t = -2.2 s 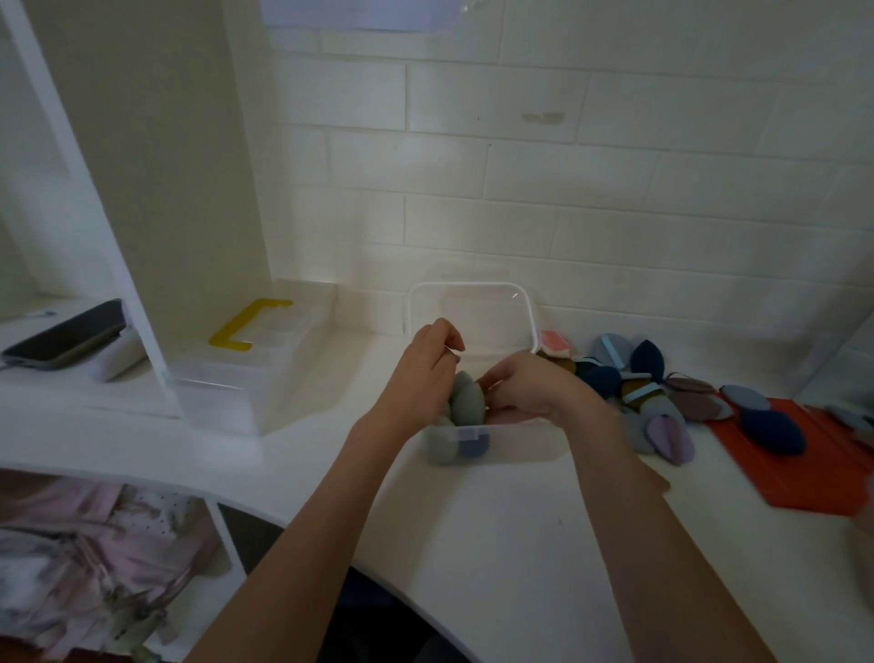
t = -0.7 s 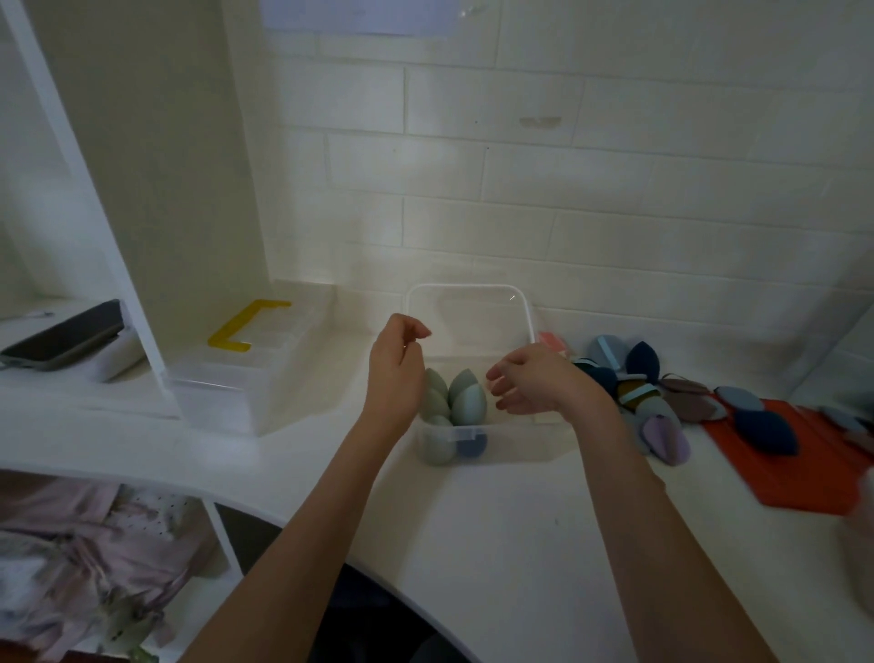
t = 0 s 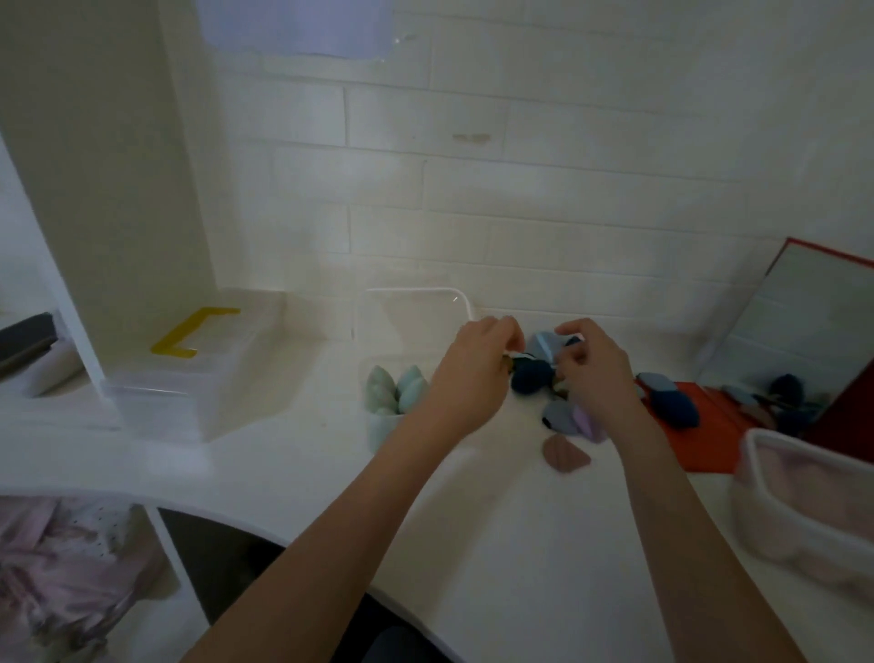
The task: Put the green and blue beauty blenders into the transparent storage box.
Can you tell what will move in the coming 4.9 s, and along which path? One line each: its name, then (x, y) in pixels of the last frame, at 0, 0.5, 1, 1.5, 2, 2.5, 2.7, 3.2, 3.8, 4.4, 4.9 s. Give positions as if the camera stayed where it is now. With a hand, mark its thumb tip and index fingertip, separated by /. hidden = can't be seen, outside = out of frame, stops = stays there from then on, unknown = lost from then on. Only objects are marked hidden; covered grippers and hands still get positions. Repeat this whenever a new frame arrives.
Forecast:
navy blue beauty blender: (673, 407) (640, 397) (609, 388) (577, 383) (566, 371) (559, 373) (577, 377) (565, 379) (476, 308) (343, 360) (339, 362)
navy blue beauty blender: (574, 353) (574, 353) (574, 353) (573, 350) (576, 346) (577, 350) (578, 352) (579, 357) (528, 311) (469, 340) (455, 355)
navy blue beauty blender: (531, 376) (531, 376) (531, 376) (531, 376) (531, 376) (527, 364) (525, 360) (539, 352) (457, 269) (326, 327) (324, 330)
left hand: (486, 360)/(511, 348) (602, 411)/(600, 407) (621, 410)/(609, 347) (580, 391)/(576, 363) (586, 373)/(567, 358) (576, 364)/(563, 361) (595, 369)/(578, 356) (588, 377)/(569, 334) (492, 296)/(486, 261) (358, 346)/(347, 318) (355, 351)/(343, 322)
right hand: (570, 349)/(556, 336) (649, 392)/(650, 370) (616, 360)/(615, 374) (577, 360)/(573, 330) (586, 354)/(576, 325) (539, 369)/(533, 377) (556, 353)/(550, 354) (564, 345)/(562, 345) (541, 310)/(517, 291) (437, 347)/(452, 339) (452, 375)/(431, 334)

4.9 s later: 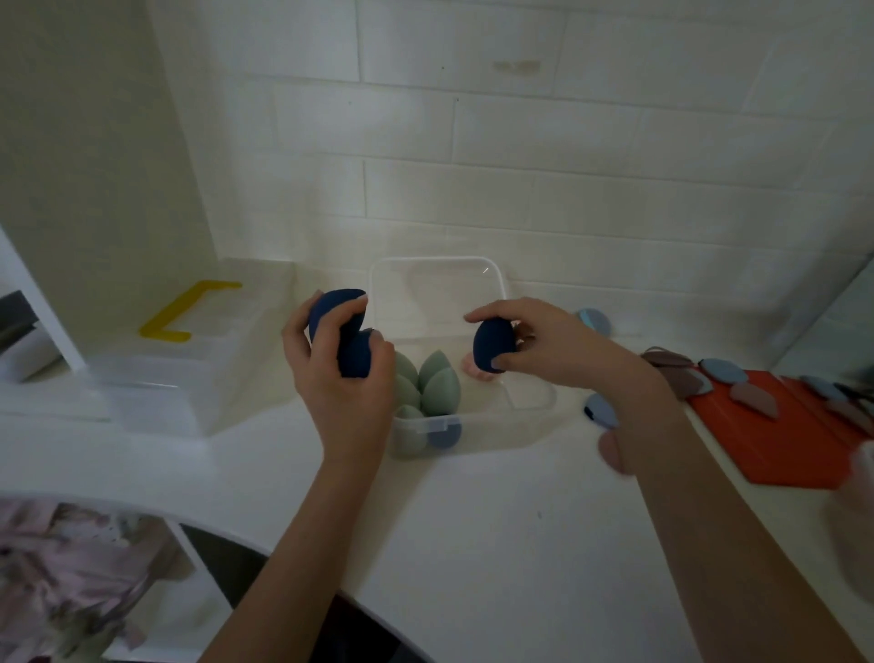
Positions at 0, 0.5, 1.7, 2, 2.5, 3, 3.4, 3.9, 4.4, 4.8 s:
navy blue beauty blender: (354, 354) (355, 354) (363, 350) (460, 325) (454, 343) (453, 347) (448, 312) (486, 343) (478, 390) (471, 403)
navy blue beauty blender: (493, 343) (496, 349) (471, 368) (466, 373) stops
navy blue beauty blender: (336, 312) (337, 313) (349, 307) (481, 308) (470, 322) (476, 389) (468, 385) (475, 398) stops
left hand: (374, 337)/(359, 302) (374, 336)/(360, 303) (386, 335)/(376, 298) (484, 336)/(485, 268) (486, 361)/(476, 300) (465, 361)/(482, 314) (485, 305)/(477, 299) (487, 366)/(480, 335) (463, 383)/(472, 365) (455, 375)/(463, 376)
right hand: (488, 364)/(464, 316) (489, 342)/(473, 327) (468, 344)/(470, 339) (493, 327)/(471, 315) (470, 321)/(469, 323) (485, 401)/(472, 363) (472, 400)/(466, 365) (474, 370)/(465, 349) (475, 402)/(467, 381) (465, 420)/(467, 390)

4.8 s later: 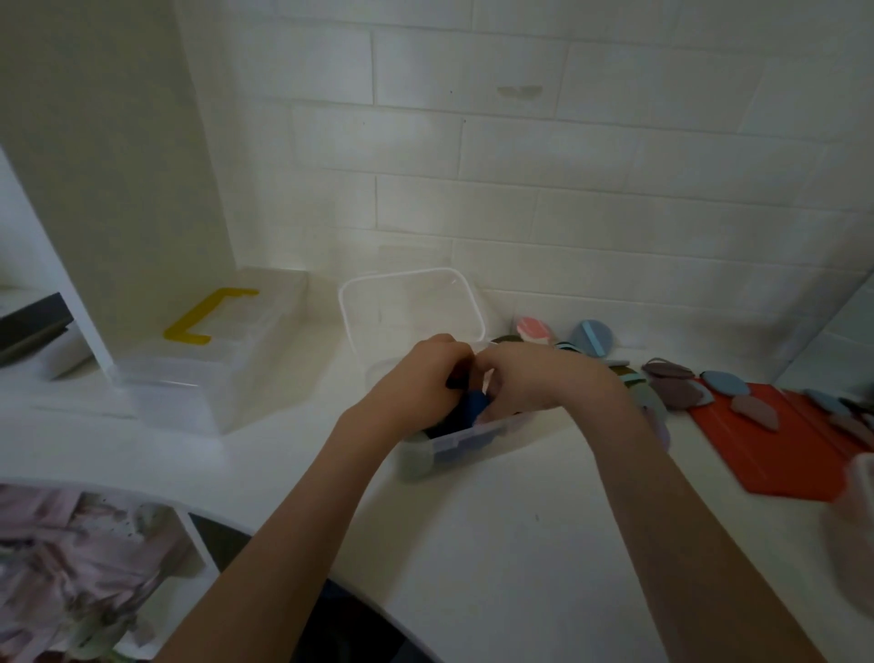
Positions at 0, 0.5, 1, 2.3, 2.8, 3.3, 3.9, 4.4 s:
navy blue beauty blender: (474, 409) (476, 438) (486, 424) stops
small clear box with white-rimmed lid: (462, 414) (462, 414) (462, 414) (456, 406) (487, 421) (477, 428) (465, 453) (460, 454)
left hand: (459, 381)/(466, 382) (464, 387)/(470, 380) (421, 343)/(455, 343) (335, 317)/(375, 310) (430, 368)/(427, 354) (451, 428)/(430, 381) (441, 482)/(410, 397) (438, 480)/(400, 367)
right hand: (467, 424)/(469, 396) (473, 398)/(480, 397) (480, 386)/(482, 380) (520, 294)/(502, 303) (485, 359)/(501, 361) (523, 341)/(533, 351) (493, 476)/(523, 402) (492, 464)/(516, 397)

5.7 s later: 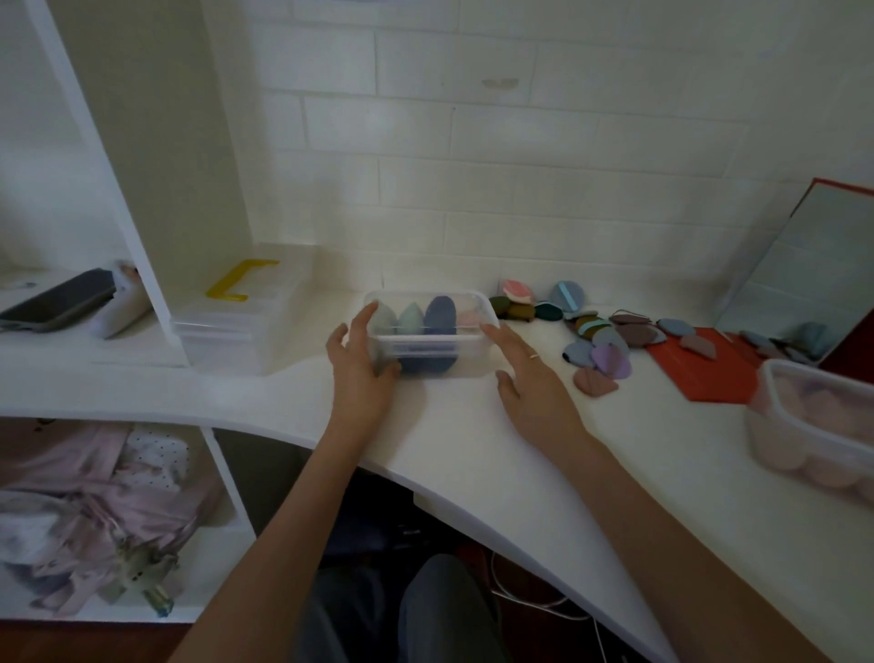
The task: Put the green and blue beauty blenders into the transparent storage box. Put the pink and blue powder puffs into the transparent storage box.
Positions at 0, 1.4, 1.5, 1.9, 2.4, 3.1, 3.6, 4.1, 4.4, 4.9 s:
small clear box with white-rimmed lid: (430, 334) (396, 295) (398, 296) (397, 291) stops
clear storage box with yellow handle: (247, 309) (255, 272) (293, 246) (434, 309) (454, 370) (458, 376) (448, 366) (436, 384) (433, 381) (423, 369)
left hand: (392, 362)/(375, 306) (273, 293)/(248, 271) (294, 281)/(268, 252) (383, 313)/(376, 263) (408, 396)/(398, 353) (413, 366)/(396, 334) (416, 336)/(399, 318) (361, 256)/(359, 240) (361, 308)/(353, 286) (374, 313)/(347, 290)
right hand: (499, 371)/(487, 320) (411, 352)/(388, 298) (411, 343)/(392, 296) (504, 262)/(526, 222) (508, 368)/(529, 337) (517, 356)/(544, 334) (505, 362)/(488, 335) (483, 393)/(492, 382) (484, 389)/(484, 388) (468, 366)/(446, 350)

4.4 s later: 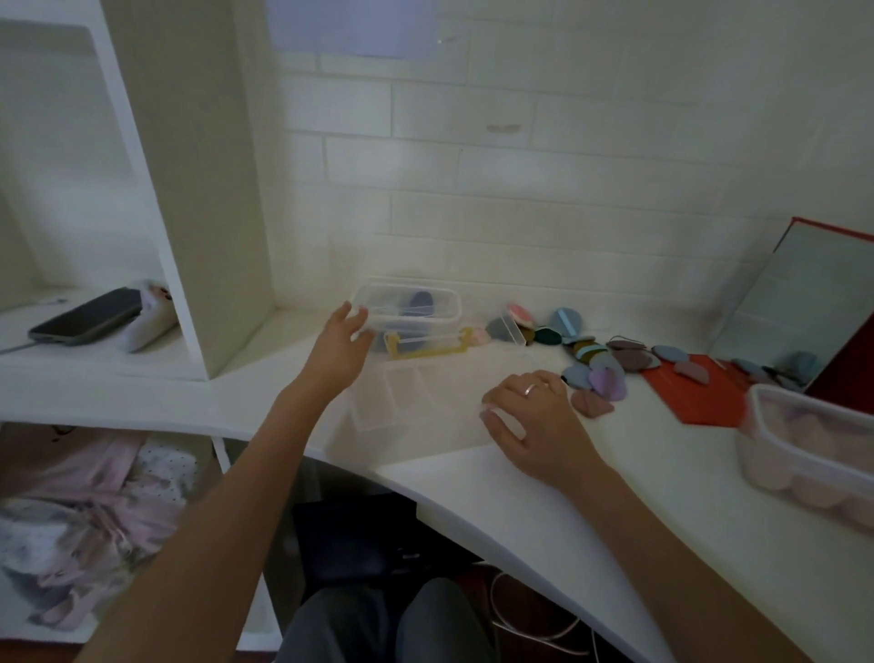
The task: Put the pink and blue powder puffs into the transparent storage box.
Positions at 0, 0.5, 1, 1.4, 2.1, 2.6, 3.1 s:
clear storage box with yellow handle: (437, 399) (427, 388) (409, 394) stops
purple powder puff: (608, 381) (608, 381) (597, 378) (584, 369) (592, 380) (582, 380) (571, 369)
grey-blue powder puff: (578, 375) (578, 375) (578, 375) (578, 375) hidden hidden (526, 355)
left hand: (371, 328)/(363, 308) (383, 334)/(357, 312) (522, 341)/(517, 323) (528, 370)/(514, 329) (590, 404)/(591, 375) (555, 380)/(565, 358) (549, 383)/(563, 364)
right hand: (485, 406)/(485, 405) (471, 384)/(450, 369) (591, 385)/(599, 371) (581, 361)/(580, 355) (598, 373)/(584, 362) (592, 369)/(580, 358) (589, 371)/(572, 342)

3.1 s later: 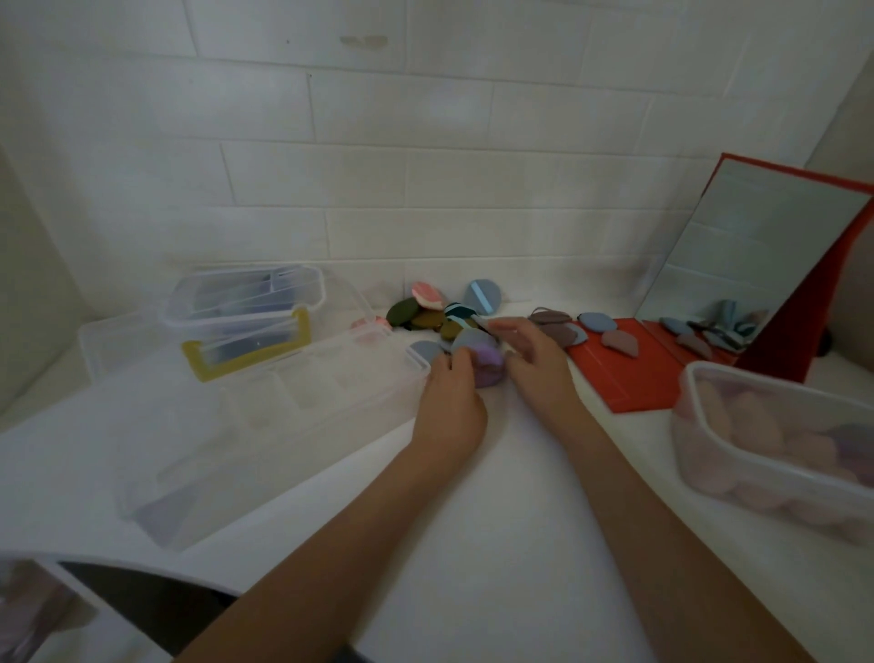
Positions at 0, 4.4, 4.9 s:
pink patterned powder puff: (369, 328) (334, 270) (135, 361)
pink powder puff with ribbon: (426, 294) (352, 265) (166, 366)
purple powder puff: (486, 362) (539, 356) (539, 356)
left hand: (461, 384)/(477, 357) (288, 283)/(327, 256) (126, 365)/(116, 315)
right hand: (508, 360)/(485, 328) (360, 240)/(351, 234) (179, 384)/(146, 344)

